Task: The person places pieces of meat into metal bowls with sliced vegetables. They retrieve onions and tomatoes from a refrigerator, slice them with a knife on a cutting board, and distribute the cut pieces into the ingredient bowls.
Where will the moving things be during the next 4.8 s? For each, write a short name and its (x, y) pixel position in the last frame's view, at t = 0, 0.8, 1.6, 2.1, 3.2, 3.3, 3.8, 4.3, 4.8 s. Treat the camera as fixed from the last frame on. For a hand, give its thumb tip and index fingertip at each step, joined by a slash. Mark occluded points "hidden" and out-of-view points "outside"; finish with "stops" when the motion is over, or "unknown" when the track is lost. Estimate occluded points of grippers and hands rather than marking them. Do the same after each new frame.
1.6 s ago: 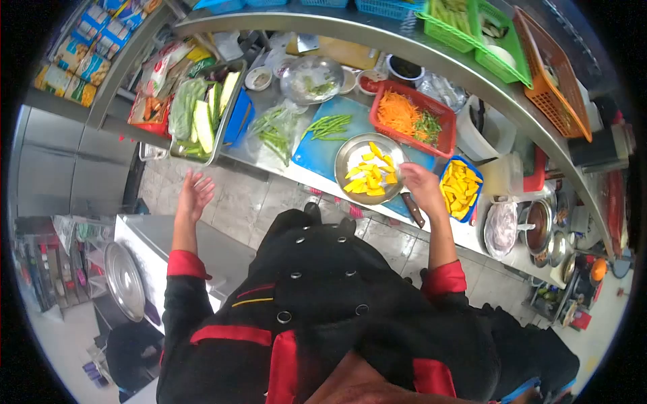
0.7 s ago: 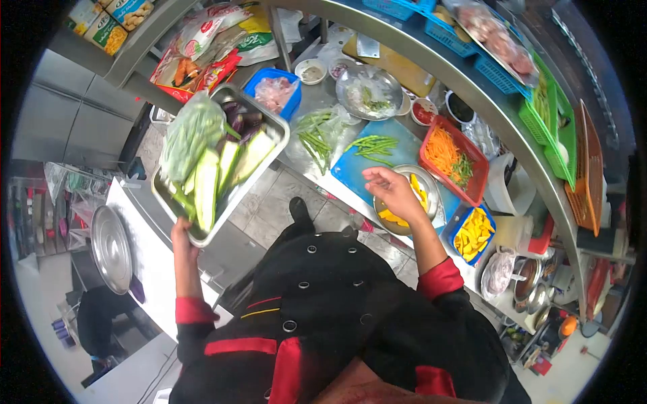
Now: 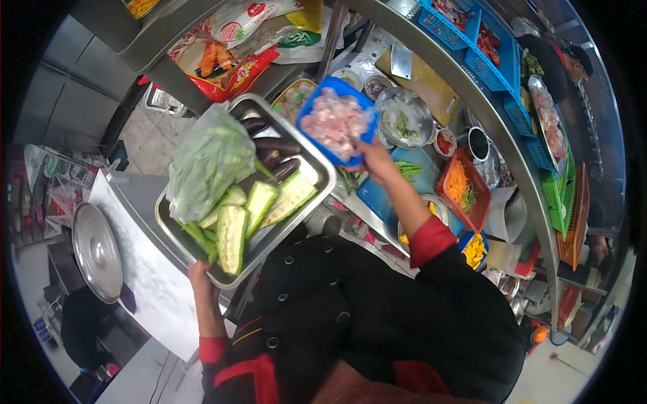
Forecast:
steel tray of green vegetables and eggplants: (246, 188) (306, 137) (481, 35) hidden hidden hidden outside stops
blue tub of bagged raw meat: (337, 121) (397, 204) (397, 197) (385, 198) (376, 178) stops
small clear bag of pink meat: hidden hidden hidden hidden (384, 179) (393, 177) (442, 217) (428, 218) (427, 221)
left hand: (206, 261)/(207, 245) (260, 192)/(262, 183) (516, 123)/(491, 70) (507, 42)/(493, 51) (378, 183)/(374, 174) (394, 182)/(392, 176) (443, 207)/(440, 207) (426, 210)/(428, 213) (425, 212)/(427, 214)
right hand: (354, 139)/(356, 127) (424, 230)/(429, 206) (430, 228)/(435, 200) (413, 218)/(420, 198) (389, 194)/(393, 181) (397, 187)/(402, 174) (437, 214)/(448, 213) (432, 222)/(439, 216) (430, 226)/(430, 215)

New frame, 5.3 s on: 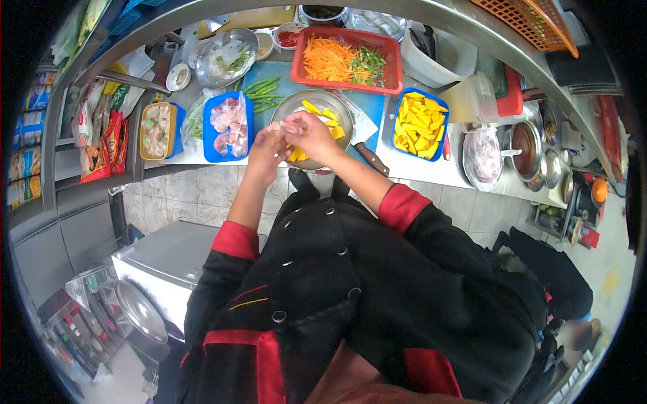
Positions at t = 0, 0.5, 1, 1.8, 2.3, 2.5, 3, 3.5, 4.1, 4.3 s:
steel bowl with yellow squash slices: (312, 128) (312, 128) (312, 128) (312, 128) (312, 128) (312, 128) (312, 128) (315, 128) (378, 133) (413, 137)
small clear bag of pink meat: (283, 129) (286, 127) (281, 124) (279, 122) (294, 119) (294, 124) (283, 116) (255, 134) (262, 133) (267, 133)
left hand: (276, 127)/(278, 126) (277, 125)/(280, 123) (280, 125)/(286, 127) (278, 106)/(284, 109) (290, 105)/(294, 110) (290, 112)/(294, 115) (278, 101)/(284, 104) (260, 114)/(260, 115) (268, 111)/(270, 112) (268, 108)/(270, 109)
right hand: (287, 136)/(286, 119) (286, 132)/(288, 114) (290, 127)/(281, 114) (291, 117)/(295, 107) (303, 117)/(304, 112) (293, 120)/(298, 113) (288, 121)/(292, 114) (345, 137)/(362, 133) (399, 163)/(411, 157) (427, 166)/(436, 166)

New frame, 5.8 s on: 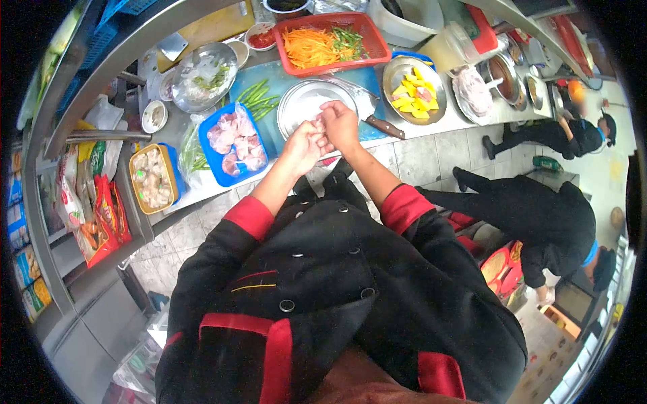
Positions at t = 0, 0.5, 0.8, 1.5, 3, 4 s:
small clear bag of pink meat: (319, 131) (307, 116) (314, 114) (312, 105) (191, 77) (194, 71)
left hand: (317, 124)/(318, 124) (317, 115)/(314, 111) (301, 97)/(301, 99) (320, 96)/(314, 92) (190, 88)/(180, 86) (150, 179)/(142, 176)
right hand: (326, 106)/(321, 106) (316, 103)/(310, 106) (323, 104)/(321, 103) (329, 86)/(325, 89) (262, 138)/(255, 131) (280, 113)/(279, 105)

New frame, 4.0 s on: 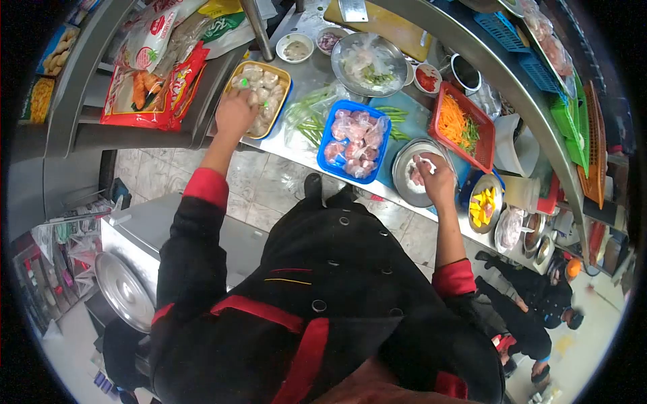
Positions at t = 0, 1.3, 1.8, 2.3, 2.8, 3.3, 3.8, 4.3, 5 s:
small clear bag of shrimp: (246, 98) (386, 141) (261, 77) hidden hidden hidden hidden hidden hidden
small clear bag of shrimp: hidden hidden hidden (240, 108) (425, 168) (450, 189) (442, 170) (439, 184) (432, 182)
left hand: (254, 98)/(249, 88) (385, 140)/(376, 129) (249, 127)/(247, 107) (236, 115)/(235, 113) (425, 157)/(426, 155) (437, 185)/(433, 179) (437, 171)/(433, 173) (433, 175)/(434, 179) (426, 172)/(429, 176)
right hand: (424, 160)/(425, 153) (391, 151)/(383, 137) (261, 74)/(262, 64) (260, 111)/(251, 87) (411, 176)/(416, 160) (448, 190)/(462, 187) (440, 178)/(456, 167) (448, 184)/(449, 171) (438, 183)/(440, 178)

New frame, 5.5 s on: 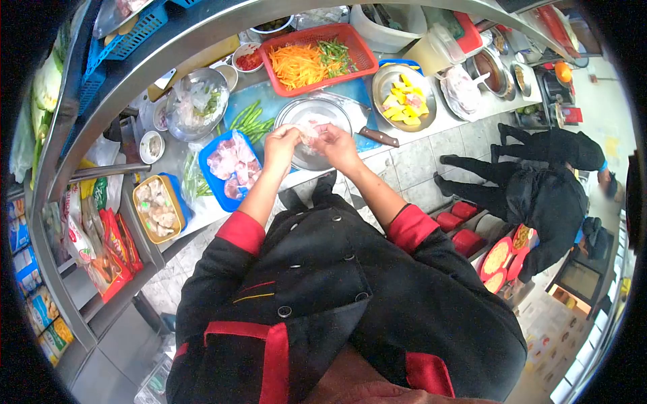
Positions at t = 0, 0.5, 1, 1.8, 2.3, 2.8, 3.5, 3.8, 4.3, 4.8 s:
small clear bag of shrimp: (306, 135) (314, 139) (312, 128) (390, 104) (396, 109) (398, 92) (399, 88) (363, 71) (187, 92) (192, 103)
left hand: (298, 130)/(303, 128) (305, 128)/(310, 131) (301, 106)/(305, 117) (400, 93)/(399, 94) (413, 89)/(420, 97) (409, 77)/(409, 76) (409, 66)/(405, 65) (374, 45)/(368, 46) (182, 81)/(179, 80) (196, 178)/(193, 185)
right hand: (316, 142)/(316, 130) (322, 141)/(317, 131) (328, 122)/(318, 118) (415, 99)/(418, 82) (424, 92)/(416, 89) (428, 83)/(423, 79) (427, 86)/(418, 77) (418, 91)/(412, 83) (408, 86)/(407, 75) (267, 155)/(263, 144)

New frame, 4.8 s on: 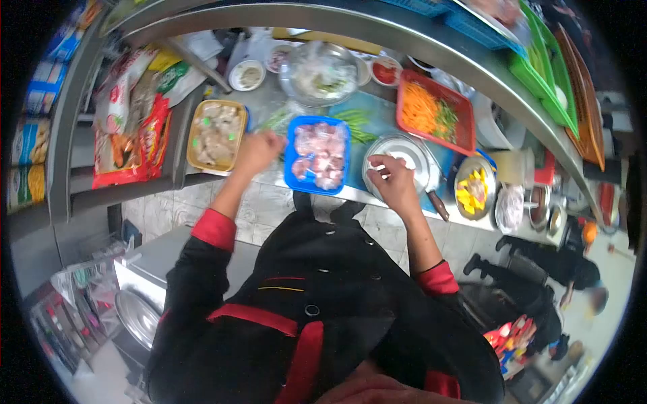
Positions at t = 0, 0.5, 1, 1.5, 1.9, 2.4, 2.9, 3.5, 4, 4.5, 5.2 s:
blue tub of bagged raw meat: (317, 155) (307, 159) (215, 130) (211, 134) (209, 129) (177, 127) (153, 154) (163, 144) (190, 137) (188, 130) (188, 141)
yellow tub of bagged shrimp: (217, 136) (217, 136) (217, 136) (228, 138) (236, 139) (211, 133) (197, 148) (205, 142) (227, 144) (226, 139) (224, 147)
handful of white seafood pieces: hidden hidden hidden hidden hidden hidden (221, 131) (253, 122) (412, 159) (428, 168) (481, 174)
left hand: (285, 137)/(274, 141) (282, 170)/(274, 180) (182, 149)/(185, 153) (211, 159)/(216, 157) (202, 156)/(205, 156) (170, 163)/(172, 161) (153, 196)/(156, 191) (168, 182)/(172, 178) (188, 173)/(193, 167) (187, 169)/(192, 161) (192, 177)/(194, 170)
right hand: (373, 169)/(375, 157) (324, 170)/(340, 147) (234, 148)/(249, 104) (223, 146)/(244, 128) (247, 147)/(260, 134) (240, 152)/(231, 139) (234, 151)/(218, 141) (244, 110)/(241, 108) (406, 153)/(408, 154) (429, 152)/(427, 151) (488, 174)/(489, 169)

